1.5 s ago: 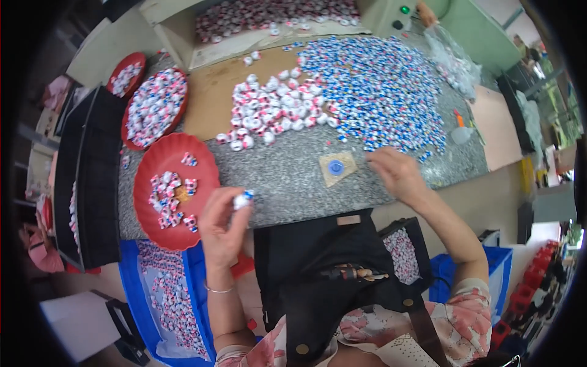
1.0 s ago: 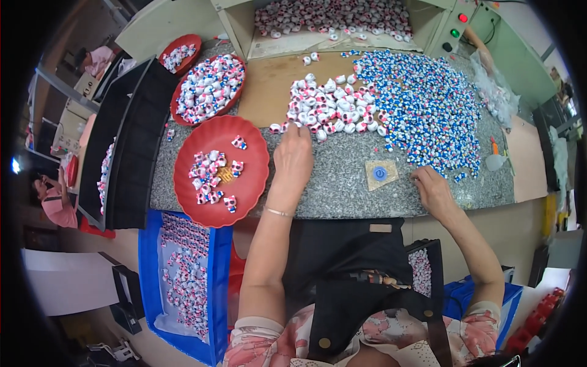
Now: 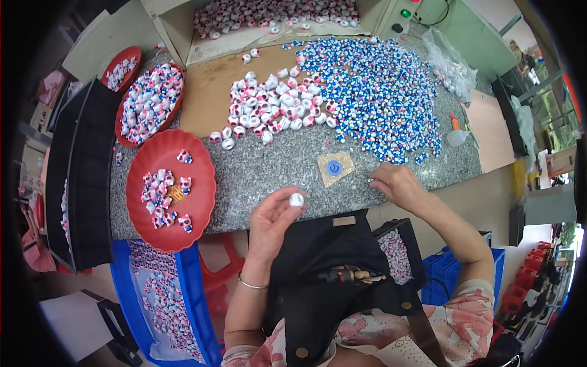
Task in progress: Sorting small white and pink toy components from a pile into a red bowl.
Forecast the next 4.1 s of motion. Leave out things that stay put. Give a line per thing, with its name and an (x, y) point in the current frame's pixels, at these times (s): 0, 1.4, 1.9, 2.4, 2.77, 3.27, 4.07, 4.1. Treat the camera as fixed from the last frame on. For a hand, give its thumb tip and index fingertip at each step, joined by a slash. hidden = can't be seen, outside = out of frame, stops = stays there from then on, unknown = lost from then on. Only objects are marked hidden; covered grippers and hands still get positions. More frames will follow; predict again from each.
white and pink toy head: (296, 200) (323, 209) (202, 181) hidden hidden hidden hidden hidden
small blue toy body: (371, 181) (329, 208) (205, 177) hidden hidden hidden hidden hidden
white and pink toy head: (228, 144) (228, 144) (228, 144) (228, 144) (228, 144) (228, 144) (297, 211) (298, 211)
left hand: (294, 208)/(293, 189) (323, 213)/(332, 202) (205, 193)/(201, 175) (200, 203)/(191, 178) (301, 189)/(299, 166) (210, 174)/(205, 157) (299, 222)/(299, 201) (302, 220)/(301, 198)
right hand: (374, 184)/(372, 177) (334, 212)/(330, 206) (355, 68)/(357, 65) (375, 43)/(374, 37) (318, 185)/(309, 170) (341, 141)/(342, 138) (370, 183)/(360, 175) (371, 182)/(360, 173)

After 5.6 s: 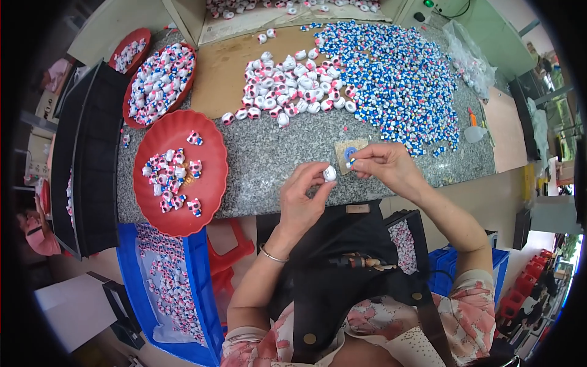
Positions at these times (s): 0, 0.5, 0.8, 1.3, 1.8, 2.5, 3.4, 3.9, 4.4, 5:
white and pink toy head: (329, 173) (340, 199) (241, 186) hidden hidden hidden hidden hidden hidden hidden
small blue toy body: (350, 164) (345, 200) (247, 177) hidden hidden hidden hidden hidden hidden hidden
white and pink toy head: (283, 120) (283, 120) (283, 120) (283, 120) (305, 193) (332, 175) (215, 176) hidden hidden hidden
small blue toy body: hidden hidden hidden hidden (363, 160) (353, 159) (220, 168) hidden hidden hidden
small blue toy body: hidden hidden hidden hidden hidden hidden hidden hidden (383, 178) (369, 174)
left hand: (332, 183)/(329, 165) (338, 203)/(351, 193) (248, 192)/(245, 177) (285, 127)/(280, 115) (306, 203)/(306, 183) (333, 184)/(330, 167) (222, 183)/(216, 164) (290, 115)/(296, 107) (282, 132)/(286, 114) (298, 195)/(301, 175)
right hand: (356, 164)/(351, 159) (348, 202)/(343, 195) (381, 154)/(375, 145) (395, 158)/(388, 148) (369, 163)/(366, 157) (358, 164)/(354, 156) (383, 140)/(377, 132) (391, 152)/(386, 148) (391, 182)/(386, 176) (364, 158)/(363, 156)

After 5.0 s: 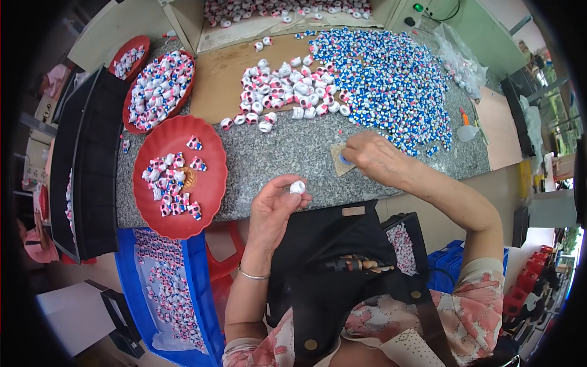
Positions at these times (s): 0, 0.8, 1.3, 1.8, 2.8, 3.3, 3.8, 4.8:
white and pink toy head: (297, 188) (322, 178) (336, 204) (196, 178) hidden hidden hidden hidden
small blue toy body: (365, 175) (341, 169) (343, 204) (202, 170) hidden hidden hidden hidden
white and pink toy head: (298, 113) (298, 113) (298, 113) (298, 113) (293, 192) (308, 185) (342, 181) hidden
small blue toy body: hidden hidden (386, 163) (386, 163) (379, 174) (366, 174) (350, 174) hidden
left hand: (296, 196)/(298, 177) (325, 187)/(321, 170) (330, 202)/(343, 192) (205, 184)/(200, 166) (296, 200)/(295, 181) (312, 195)/(306, 174) (339, 192)/(338, 171) (237, 161)/(234, 145)
right hand: (359, 159)/(358, 157) (346, 173)/(342, 168) (347, 206)/(342, 198) (395, 167)/(390, 158) (381, 176)/(379, 171) (356, 159)/(353, 158) (355, 179)/(349, 175) (390, 168)/(389, 162)

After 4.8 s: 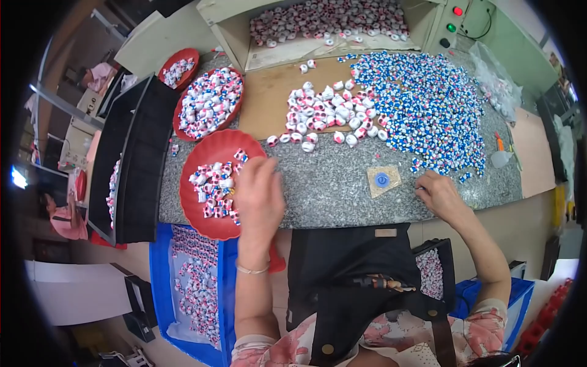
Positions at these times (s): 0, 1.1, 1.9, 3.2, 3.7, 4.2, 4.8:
white and pink toy head: (308, 146) (333, 200) (342, 204) (368, 218) hidden hidden hidden
small blue toy body: hidden (379, 213) (390, 185) (375, 219) hidden hidden hidden
white and pink toy head: (296, 138) (296, 138) (296, 138) (296, 138) (296, 138) (316, 167) (342, 206)
small blue toy body: hidden hidden hidden hidden (415, 160) (413, 171) (409, 184)
left hand: (278, 174)/(276, 160) (334, 209)/(335, 187) (345, 215)/(344, 193) (368, 219)/(378, 211) (252, 176)/(249, 158) (290, 145)/(290, 134) (344, 216)/(348, 195)
right hand: (422, 191)/(421, 186) (381, 217)/(378, 209) (398, 189)/(396, 182) (380, 221)/(376, 215) (426, 173)/(416, 165) (424, 180)/(415, 174) (414, 185)/(411, 179)

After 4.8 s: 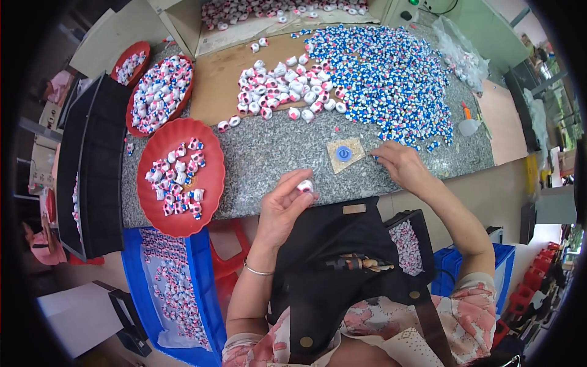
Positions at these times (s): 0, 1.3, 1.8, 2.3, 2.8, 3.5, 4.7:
white and pink toy head: (305, 186) (338, 179) (338, 197) hidden hidden hidden hidden
small blue toy body: (374, 158) (345, 172) (344, 197) hidden hidden hidden hidden
white and pink toy head: (266, 113) (266, 113) (266, 113) (266, 113) (283, 141) (307, 181) (253, 187)
small blue toy body: hidden hidden hidden hidden (377, 157) hidden (261, 181)
left hand: (309, 197)/(310, 174) (336, 186)/(333, 169) (336, 201)/(348, 193) (239, 150)/(236, 134) (290, 122)/(289, 112) (311, 193)/(305, 169) (260, 193)/(259, 178)
right hand: (380, 159)/(376, 153) (350, 175)/(344, 172) (347, 204)/(341, 197) (392, 142)/(382, 137) (380, 163)/(376, 156) (353, 157)/(349, 155) (384, 171)/(380, 164)

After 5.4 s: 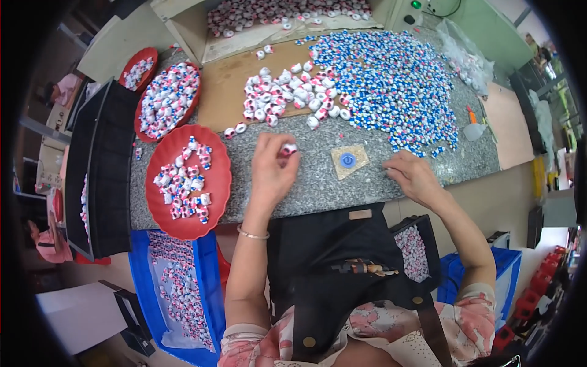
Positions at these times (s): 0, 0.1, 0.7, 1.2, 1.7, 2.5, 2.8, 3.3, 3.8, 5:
white and pink toy head: (313, 122) (313, 122) (313, 122) (313, 122) (313, 122) (313, 122) (314, 124) (307, 188) (324, 181) hidden
white and pink toy head: (288, 150) (293, 161) (303, 183) (325, 177) (348, 199) hidden hidden hidden hidden hidden
small blue toy body: hidden hidden hidden (350, 165) (351, 200) hidden hidden hidden hidden hidden
small blue toy body: hidden hidden hidden hidden hidden hidden (386, 166) (369, 162) (350, 159) hidden
left hand: (296, 156)/(294, 142) (299, 171)/(298, 154) (310, 197)/(306, 172) (330, 187)/(326, 172) (342, 205)/(353, 194) (286, 149)/(281, 137) (319, 132)/(312, 117) (312, 199)/(307, 179) (327, 191)/(323, 174) (226, 169)/(222, 154)
right hand: (394, 173)/(389, 165) (389, 174)/(386, 168) (361, 160)/(356, 158) (356, 166)/(351, 163) (354, 203)/(349, 196) (404, 155)/(398, 149) (390, 169)/(387, 161) (358, 162)/(353, 159) (356, 163)/(352, 159) (391, 148)/(388, 142)

